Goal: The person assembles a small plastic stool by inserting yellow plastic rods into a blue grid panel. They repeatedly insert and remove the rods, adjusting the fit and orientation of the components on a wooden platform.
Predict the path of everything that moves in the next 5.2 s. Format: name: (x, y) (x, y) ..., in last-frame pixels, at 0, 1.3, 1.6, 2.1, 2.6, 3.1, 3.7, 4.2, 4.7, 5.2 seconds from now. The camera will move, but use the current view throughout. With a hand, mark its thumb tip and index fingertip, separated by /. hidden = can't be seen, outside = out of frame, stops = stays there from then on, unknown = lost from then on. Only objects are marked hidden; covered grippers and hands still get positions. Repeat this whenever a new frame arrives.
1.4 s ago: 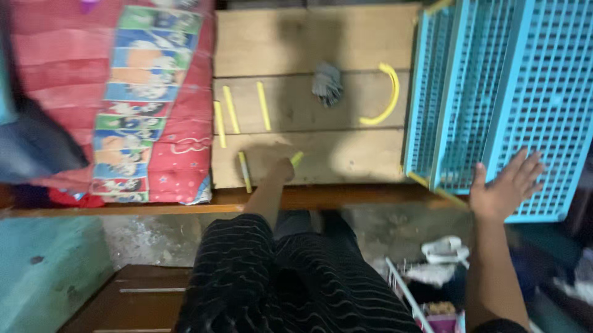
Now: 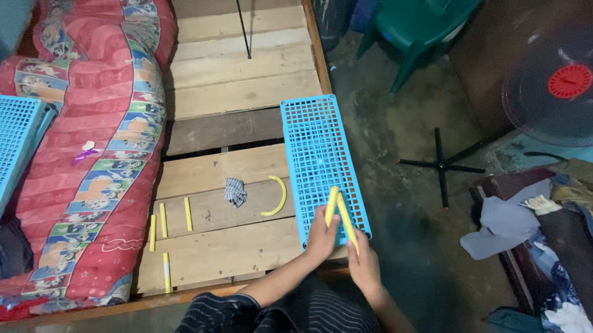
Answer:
blue plastic grid rack: (322, 171) (341, 160) (338, 170) (324, 143) (315, 148) (323, 140) (327, 135) (327, 135) (326, 152) (328, 158)
straight yellow plastic rod: (347, 222) (463, 237) (471, 232) (436, 167) (385, 117) (333, 57) (333, 50) (336, 58) (342, 66) (344, 66)
straight yellow plastic rod: (331, 207) (340, 200) (326, 188) (324, 155) (322, 156) (331, 148) (393, 158) (342, 148) (316, 155) (318, 151)
left hand: (335, 217)/(328, 210) (355, 215)/(334, 203) (340, 200)/(319, 192) (329, 166)/(319, 154) (329, 167)/(321, 163) (341, 147)/(337, 149) (404, 145)/(407, 148) (350, 140)/(348, 146) (324, 150)/(320, 154) (326, 146)/(324, 152)
right hand: (349, 242)/(353, 230) (467, 239)/(473, 246) (468, 220)/(472, 228) (451, 160)/(457, 167) (402, 110)/(407, 116) (347, 52)/(340, 53) (331, 48)/(328, 46) (333, 53)/(330, 52) (343, 66)/(338, 62) (346, 57)/(331, 39)

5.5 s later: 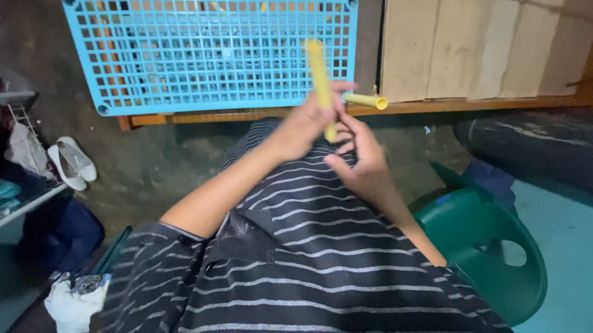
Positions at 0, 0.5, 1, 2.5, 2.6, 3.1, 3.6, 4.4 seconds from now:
straight yellow plastic rod: (322, 90) (421, 127) (417, 124) (451, 112) (435, 104) (397, 106) (383, 113) (426, 106)
left hand: (330, 110)/(340, 109) (365, 114)/(371, 94) (359, 109)/(360, 96) (317, 102)/(324, 73) (312, 101)/(318, 76) (361, 108)/(362, 93) (361, 107)/(361, 94) (334, 106)/(338, 78)
right hand: (332, 155)/(346, 121) (395, 153)/(403, 142) (396, 152)/(403, 139) (422, 141)/(418, 133) (415, 136)/(412, 130) (390, 142)/(393, 134) (388, 142)/(392, 132) (427, 130)/(410, 127)

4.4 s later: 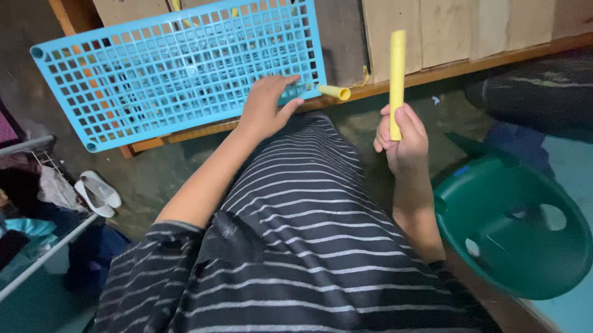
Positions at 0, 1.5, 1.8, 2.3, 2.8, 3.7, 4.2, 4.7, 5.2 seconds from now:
straight yellow plastic rod: (397, 85) (360, 30) (370, 40) (349, 94) (351, 98) (367, 70) (336, 72) outside outside
left hand: (302, 104)/(300, 75) (350, 100)/(347, 89) (351, 89)/(342, 87) (341, 92)/(335, 93) (344, 85)/(339, 86) (335, 61)/(323, 37) (285, 71)/(299, 70) (232, 94)/(227, 81) (230, 85)/(227, 80)
right hand: (403, 110)/(385, 111) (381, 52)/(370, 54) (402, 73)/(395, 52) (388, 106)/(376, 91) (388, 105)/(379, 88) (401, 69)/(377, 84) (367, 66)/(365, 61) outside outside

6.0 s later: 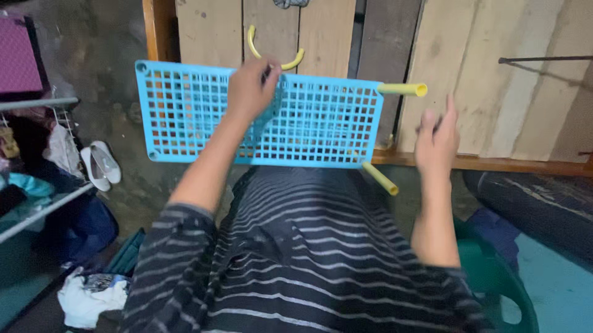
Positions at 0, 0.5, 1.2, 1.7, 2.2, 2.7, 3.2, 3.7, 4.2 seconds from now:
straight yellow plastic rod: (402, 89) (402, 89) (402, 89) (402, 89) (402, 89) (402, 89) (402, 89) (408, 90) (415, 92)
curved yellow plastic handle: (274, 67) (269, 67) (265, 42) (295, 46) (290, 58) (295, 62) (396, 61) (423, 92) (564, 54)
left hand: (276, 72)/(274, 69) (257, 61)/(260, 58) (263, 52)/(267, 46) (297, 67)/(297, 42) (295, 79)/(286, 51) (299, 79)/(290, 52) (361, 101)/(368, 66) (426, 96)/(434, 80) (418, 98)/(418, 86)
right hand: (427, 114)/(452, 94) (367, 235)/(373, 231) (398, 205)/(403, 204) (459, 87)/(530, 27) unknown

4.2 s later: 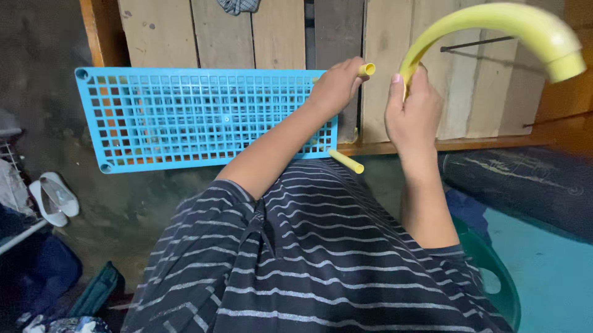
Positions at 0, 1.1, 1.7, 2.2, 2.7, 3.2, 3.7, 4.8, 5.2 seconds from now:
blue plastic grid rack: (218, 118) (214, 115) (216, 117) (215, 116) (212, 120) (208, 123) (186, 126) (180, 123) (192, 125)
straight yellow plastic rod: (347, 161) (347, 161) (347, 161) (347, 161) (347, 161) (347, 161) (347, 161) (347, 161) (329, 154)
straight yellow plastic rod: (359, 71) (345, 73) (345, 73) (345, 73) (345, 71) (340, 74) (347, 72) (340, 71) (342, 78)
curved yellow plastic handle: (477, 17) (416, 48) (367, 58) (250, 90) (239, 90) (242, 90) (244, 87) (250, 83) (248, 94)
left hand: (365, 79)/(363, 67) (337, 87)/(334, 45) (327, 99)/(324, 61) (245, 71)/(257, 80) (246, 85)/(243, 89) (248, 88)/(243, 92) (248, 91)/(242, 92) (253, 93)/(246, 92) (254, 90)/(246, 83)
right hand: (398, 75)/(408, 64) (393, 84)/(422, 43) (358, 102)/(370, 58) (363, 79)/(371, 54) (363, 66)/(367, 59) (357, 76)/(357, 58) (355, 79)/(371, 73) (342, 79)/(359, 75) (334, 139)/(344, 125)

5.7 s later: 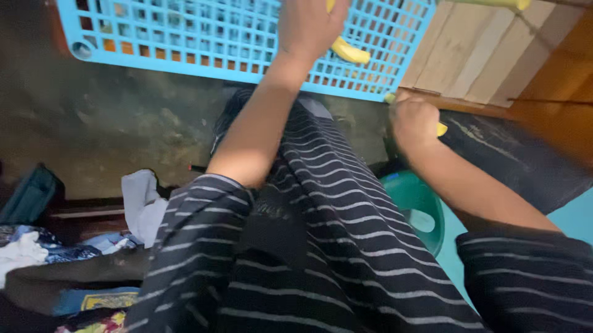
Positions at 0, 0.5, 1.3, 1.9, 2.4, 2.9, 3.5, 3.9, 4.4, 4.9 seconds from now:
blue plastic grid rack: (248, 26) (249, 20) (264, 20) (276, 34) (286, 21) (278, 34) (280, 21) stops
straight yellow plastic rod: (415, 113) (417, 111) (419, 110) (414, 106) (412, 101) (405, 105) stops
curved yellow plastic handle: (334, 28) outside outside (258, 4) (244, 10) (260, 23) (264, 18) stops
left hand: outside outside outside (267, 3)/outside (261, 2)/outside (279, 43)/(250, 5) (120, 139)/(119, 134) (52, 179)/(57, 176) (22, 171)/(16, 166) outside
right hand: (399, 112)/(406, 104) (399, 104)/(406, 101) (407, 116)/(413, 115) (398, 114)/(402, 111) (363, 107)/(370, 100) (289, 153)/(304, 132) (234, 161)/(233, 150) outside (141, 61)/outside (130, 14)/outside

